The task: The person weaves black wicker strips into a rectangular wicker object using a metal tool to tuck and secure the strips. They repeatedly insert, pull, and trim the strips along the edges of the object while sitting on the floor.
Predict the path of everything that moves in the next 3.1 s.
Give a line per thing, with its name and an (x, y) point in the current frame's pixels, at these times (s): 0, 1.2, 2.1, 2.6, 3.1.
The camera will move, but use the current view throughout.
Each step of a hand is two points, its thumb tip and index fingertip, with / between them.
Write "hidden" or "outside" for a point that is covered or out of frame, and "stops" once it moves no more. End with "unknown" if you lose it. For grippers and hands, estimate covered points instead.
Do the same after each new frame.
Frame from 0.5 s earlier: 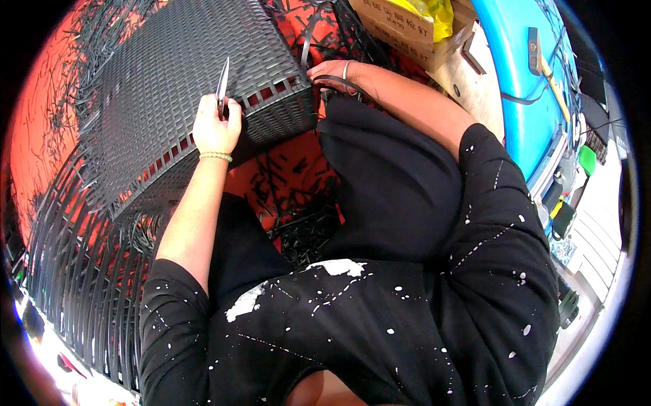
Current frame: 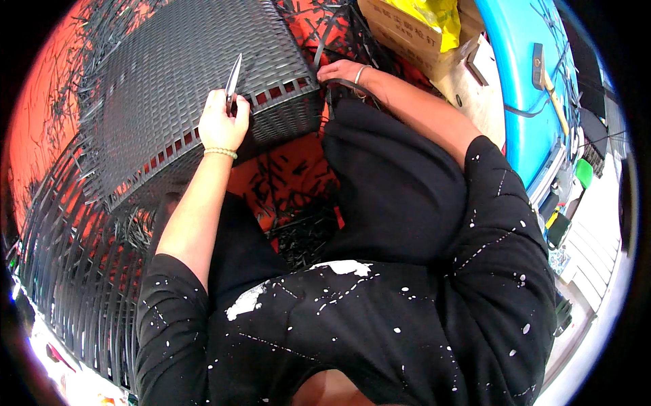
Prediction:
pointed metal weaving tool: (233, 81) (244, 76) (237, 68) (193, 77) (118, 113)
black wicker strip: (332, 81) (334, 60) (323, 49) (270, 62) outside
left hand: (241, 96)/(233, 102) (245, 92)/(236, 99) (242, 87)/(232, 92) (204, 90)/(209, 97) (148, 135)/(174, 126)
right hand: (315, 81)/(312, 82) (337, 65)/(337, 71) (324, 33)/(327, 43) outside unknown

